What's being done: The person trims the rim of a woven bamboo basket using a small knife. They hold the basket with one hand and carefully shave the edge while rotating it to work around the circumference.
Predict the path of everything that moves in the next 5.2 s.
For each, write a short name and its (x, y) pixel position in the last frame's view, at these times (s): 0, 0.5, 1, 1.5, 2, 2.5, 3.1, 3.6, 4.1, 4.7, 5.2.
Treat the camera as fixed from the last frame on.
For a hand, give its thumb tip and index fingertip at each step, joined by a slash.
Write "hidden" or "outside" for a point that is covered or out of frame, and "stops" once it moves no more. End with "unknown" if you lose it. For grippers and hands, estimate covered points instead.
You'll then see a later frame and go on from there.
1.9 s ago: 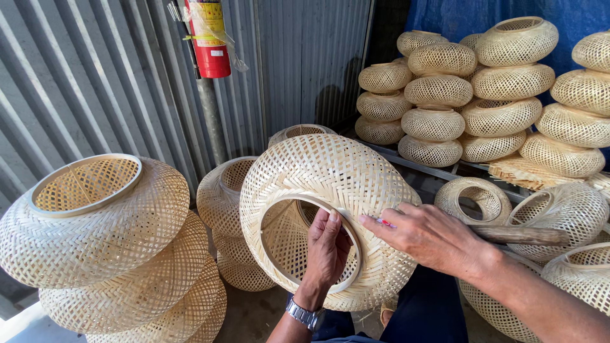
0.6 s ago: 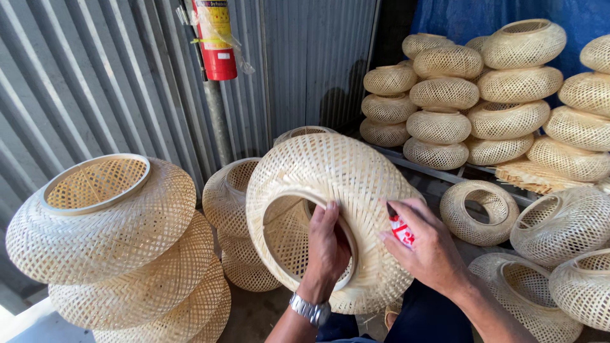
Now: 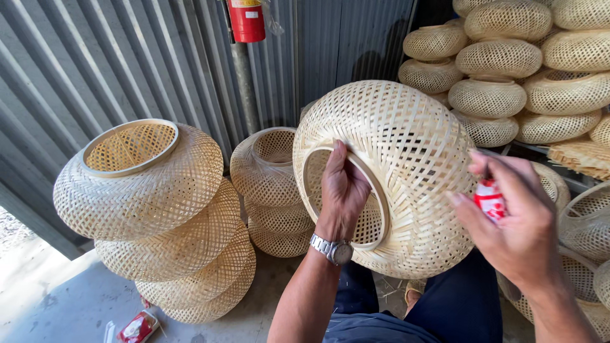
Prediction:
round woven bamboo basket: (384, 177) (381, 172) (378, 189) (387, 204) (380, 198) (371, 194) (362, 196) (357, 197) (355, 197) stops
knife with red-and-white wrap and wooden handle: (491, 203) (493, 297) (503, 291) (455, 257) (475, 242) (445, 248) (412, 258) (408, 248) (409, 255) (410, 236) (407, 232)
left hand: (336, 143)/(342, 141) (323, 139)/(334, 133) (350, 168)/(353, 169) (393, 213)/(397, 209) (378, 207)/(378, 204) (381, 200)/(382, 203) (380, 201)/(382, 196) (384, 204)/(386, 198) (379, 203)/(383, 199) (373, 202)/(376, 198) (374, 202)/(378, 197)
right hand: (455, 198)/(477, 155) (492, 263)/(483, 240) (501, 266)/(486, 245) (439, 251)/(449, 217) (460, 238)/(472, 205) (435, 250)/(441, 220) (405, 232)/(397, 231) (407, 223)/(402, 222) (414, 222)/(395, 223) (401, 235)/(404, 222) (402, 234)/(403, 229)

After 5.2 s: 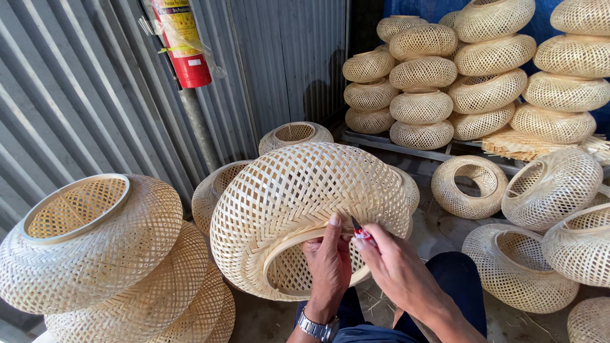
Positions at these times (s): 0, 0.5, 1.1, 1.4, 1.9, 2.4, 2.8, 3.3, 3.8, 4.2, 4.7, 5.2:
round woven bamboo basket: (311, 220) (309, 219) (319, 218) (319, 217) (319, 218) (319, 216) (319, 217) (326, 218) (323, 219) (332, 221) stops
knife with red-and-white wrap and wooden handle: (366, 242) (382, 260) (379, 261) (378, 261) (391, 247) (419, 226) (407, 226) (423, 218) (403, 216) (414, 186) (426, 223) (430, 204)
left hand: (332, 219)/(335, 214) (329, 220)/(330, 217) (325, 222)/(325, 217) (327, 222)/(327, 219) (329, 226)/(327, 223) (332, 223)/(332, 221) (333, 222)/(333, 215) (337, 224)/(338, 214) (329, 220)/(331, 211) (338, 222)/(341, 217) (344, 222)/(346, 214) (344, 221)/(346, 216)
right hand: (361, 245)/(363, 239) (361, 257)/(353, 214) (358, 258)/(345, 220) (358, 262)/(348, 220) (373, 252)/(370, 230) (378, 236)/(344, 195) (380, 232)/(340, 207) (367, 229)/(345, 214) (374, 210)/(341, 194) (381, 188)/(372, 150) (382, 233)/(350, 201) (403, 211)/(389, 173)

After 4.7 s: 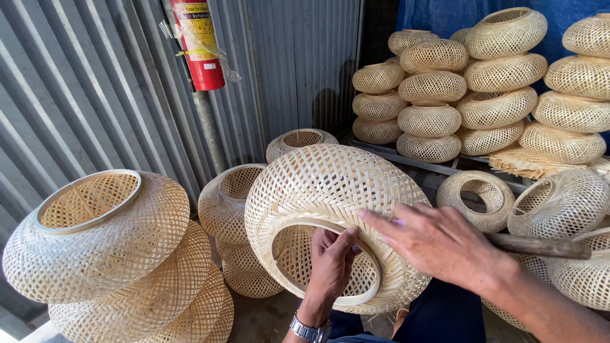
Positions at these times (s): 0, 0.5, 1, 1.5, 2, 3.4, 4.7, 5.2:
round woven bamboo basket: (338, 227) (340, 225) (340, 226) (341, 227) (351, 232) (353, 217) (339, 221) (335, 224)
knife with red-and-white wrap and wooden handle: (434, 232) (438, 213) (437, 232) (435, 230) (461, 210) (453, 220) (428, 237) (423, 243)
left hand: (351, 227)/(354, 220) (352, 226)/(354, 221) (356, 227)/(359, 220) (358, 229)/(358, 223) (360, 228)/(362, 220) (317, 166)/(323, 167) (331, 199)/(332, 202) (374, 247)/(375, 232)
right hand: (389, 239)/(359, 207) (412, 219)/(398, 181) (398, 238)/(368, 194) (408, 231)/(363, 204) (397, 234)/(366, 215) (427, 222)/(439, 189) (405, 243)/(428, 205) (402, 251)/(426, 210)

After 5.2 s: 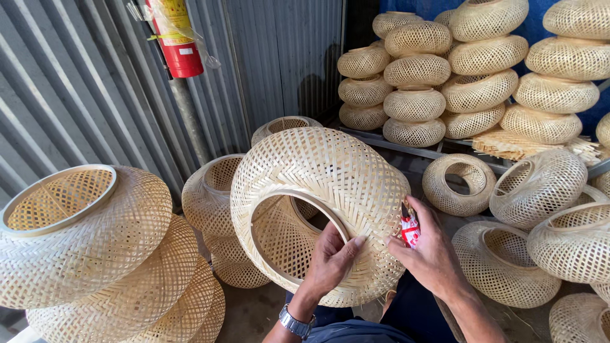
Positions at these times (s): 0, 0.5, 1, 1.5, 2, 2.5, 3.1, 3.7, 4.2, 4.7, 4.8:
round woven bamboo basket: (320, 215) (326, 219) (313, 212) (306, 216) (317, 221) (302, 217) (302, 216) (289, 216) stops
knife with red-and-white wrap and wooden handle: (410, 232) (425, 246) (442, 252) (388, 213) (403, 230) (400, 229) (420, 225) (383, 230) (425, 220) (392, 228) (388, 230)
left hand: (361, 238)/(361, 222) (327, 222)/(326, 202) (358, 223)/(341, 195) (374, 248)/(362, 217) (334, 217)/(332, 208) (340, 215)/(329, 199) (343, 216)/(332, 198) (345, 218)/(336, 210) (338, 218)/(329, 207) (339, 220)/(330, 205) (342, 221)/(333, 203)
right hand: (389, 240)/(413, 197) (399, 250)/(426, 207) (414, 252)/(431, 215) (358, 223)/(392, 177) (368, 237)/(411, 192) (388, 239)/(388, 189) (388, 211)/(387, 176) (369, 240)/(377, 185) (421, 199)/(425, 166) (381, 237)/(372, 183) (373, 234)/(358, 181)

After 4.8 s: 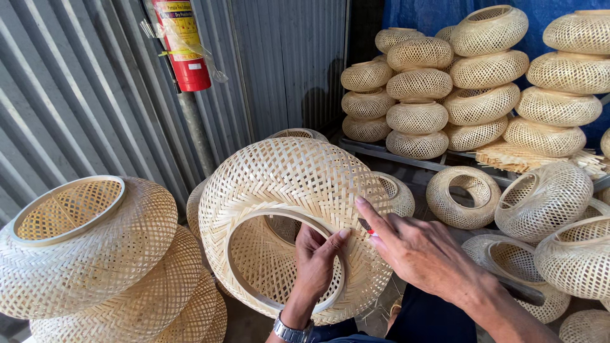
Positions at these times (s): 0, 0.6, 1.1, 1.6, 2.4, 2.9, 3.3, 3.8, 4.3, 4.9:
round woven bamboo basket: (296, 230) (302, 234) (308, 230) (308, 231) (330, 227) (350, 230) (326, 221) (330, 225) stops
knife with red-and-white wrap and wooden handle: (389, 241) (408, 241) (410, 240) (413, 226) (432, 232) (452, 268) (441, 301) (430, 241) (429, 235) (403, 247)
left hand: (344, 232)/(335, 215) (352, 235)/(343, 218) (350, 235)/(342, 226) (361, 244)/(353, 220) (361, 253)/(351, 228) (352, 200)/(354, 197) (367, 233)/(366, 223) (380, 258)/(373, 242) (363, 239)/(354, 217) (380, 250)/(366, 219)
right hand: (375, 245)/(359, 193) (390, 243)/(370, 216) (396, 241)/(384, 200) (395, 225)/(386, 189) (403, 243)/(424, 194) (431, 272)/(453, 235) (425, 286)/(424, 278) (400, 249)/(427, 200) (418, 242)/(419, 216) (391, 250)/(379, 204)

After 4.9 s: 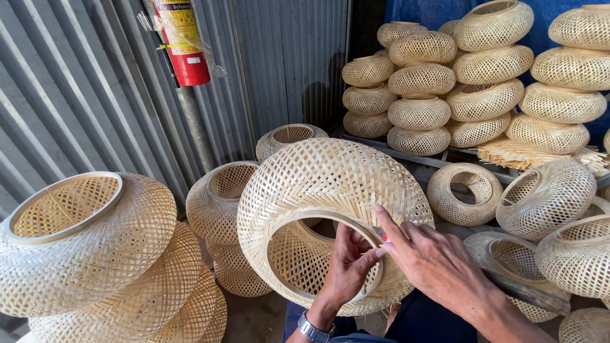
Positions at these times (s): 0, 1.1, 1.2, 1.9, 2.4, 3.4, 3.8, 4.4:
round woven bamboo basket: (335, 225) (333, 228) (332, 229) (334, 228) (336, 228) (325, 215) (335, 230) (346, 233)
knife with red-and-white wrap and wooden handle: (405, 248) (436, 226) (413, 241) (406, 245) (443, 191) (425, 274) (429, 229) (436, 228)
left hand: (381, 250)/(367, 218) (379, 252)/(365, 223) (380, 252)/(366, 222) (381, 253)/(367, 221) (381, 257)/(369, 227) (384, 230)/(371, 209) (404, 266)/(394, 239) (346, 234)/(329, 215)
right hand: (393, 250)/(381, 204) (417, 225)/(411, 187) (401, 244)/(392, 199) (395, 250)/(372, 219) (421, 198)/(432, 163) (409, 265)/(413, 244) (403, 235)/(433, 186) (400, 241)/(437, 191)

